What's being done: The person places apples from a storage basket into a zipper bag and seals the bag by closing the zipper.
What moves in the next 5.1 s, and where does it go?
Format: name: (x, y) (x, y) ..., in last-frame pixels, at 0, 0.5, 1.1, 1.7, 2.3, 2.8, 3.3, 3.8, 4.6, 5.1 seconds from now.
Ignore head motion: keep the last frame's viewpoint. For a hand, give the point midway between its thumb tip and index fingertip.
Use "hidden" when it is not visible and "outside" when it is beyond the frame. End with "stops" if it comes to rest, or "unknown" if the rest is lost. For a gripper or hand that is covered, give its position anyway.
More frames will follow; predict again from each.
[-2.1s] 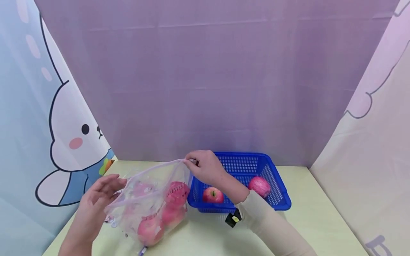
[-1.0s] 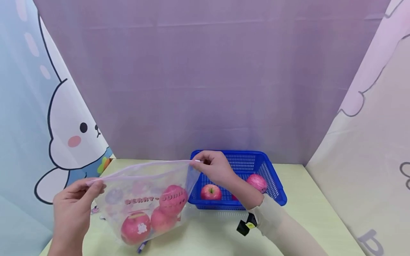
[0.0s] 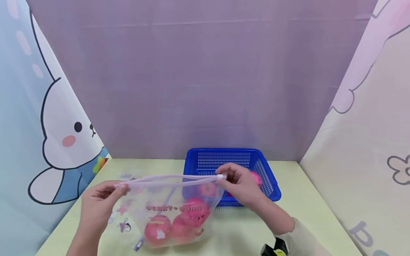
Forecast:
pink-zip Berry Bunny bag of apples: (176, 210) (202, 206) (209, 205) (213, 212) (213, 210) (217, 212) (215, 211) stops
left hand: (124, 185) (154, 181) (178, 179) (248, 179) (250, 178) (241, 178) (230, 179) (217, 179) (200, 179) (192, 181)
right hand: (216, 178) (241, 175) (249, 173) (251, 176) (251, 177) (255, 178) (257, 179) (259, 180) stops

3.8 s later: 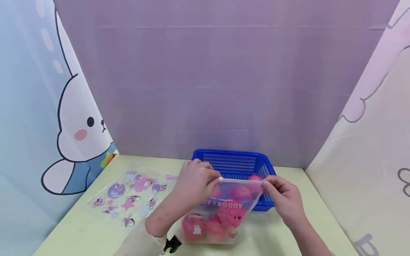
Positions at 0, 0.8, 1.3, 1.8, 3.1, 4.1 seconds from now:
pink-zip Berry Bunny bag of apples: (215, 210) (216, 210) (216, 210) (217, 211) (218, 212) (239, 193)
left hand: (221, 180) (205, 179) (196, 180) (186, 180) (180, 182) (199, 143)
right hand: (263, 183) (264, 183) (265, 184) (266, 185) (263, 190) (309, 188)

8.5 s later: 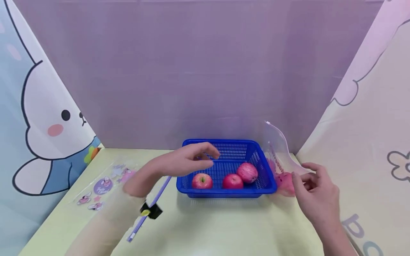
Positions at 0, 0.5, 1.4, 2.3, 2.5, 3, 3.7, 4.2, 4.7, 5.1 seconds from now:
purple-zip cartoon print bag: (112, 188) (112, 188) (112, 188) (112, 188) (121, 193) (123, 190) (129, 190) (137, 187) (147, 182) (148, 181)
left hand: (215, 161) (173, 176) (139, 209) (136, 227) (135, 225) (129, 222) (138, 204) (149, 198) (161, 192) (167, 189)
right hand: (296, 170) (256, 173) (227, 182) (193, 203) (192, 204) (187, 208) (188, 207) (186, 204) (187, 191) (181, 178)

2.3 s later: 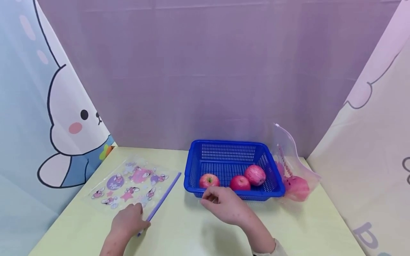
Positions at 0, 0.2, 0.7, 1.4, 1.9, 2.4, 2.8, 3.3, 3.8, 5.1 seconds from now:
purple-zip cartoon print bag: (131, 188) (133, 186) (134, 184) (140, 184) (147, 182) (156, 177) (157, 176) (161, 175) (164, 174) (170, 170)
left hand: (145, 222) (144, 220) (138, 217) (147, 200) (158, 195) (170, 189) (175, 187) (180, 185) (177, 176) (171, 172)
right hand: (199, 202) (198, 202) (193, 205) (194, 205) (192, 202) (194, 189) (189, 177) (187, 175) (188, 176) (196, 181)

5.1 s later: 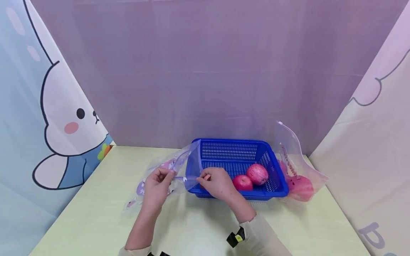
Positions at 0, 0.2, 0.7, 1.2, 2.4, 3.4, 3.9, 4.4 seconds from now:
purple-zip cartoon print bag: (170, 174) (169, 174) (180, 172) (180, 171) (181, 164) (183, 169) stops
left hand: (171, 173) (171, 170) (180, 171) (169, 170) (163, 163) (168, 164) (171, 164) (174, 166)
right hand: (197, 182) (195, 183) (198, 177) (200, 178) (199, 175) (201, 173) (201, 168) (213, 162)

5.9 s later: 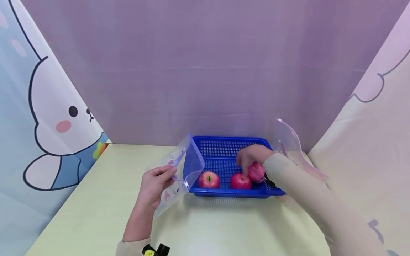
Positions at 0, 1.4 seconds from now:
red apple: (241, 182) (234, 171)
right hand: (240, 173) (230, 173)

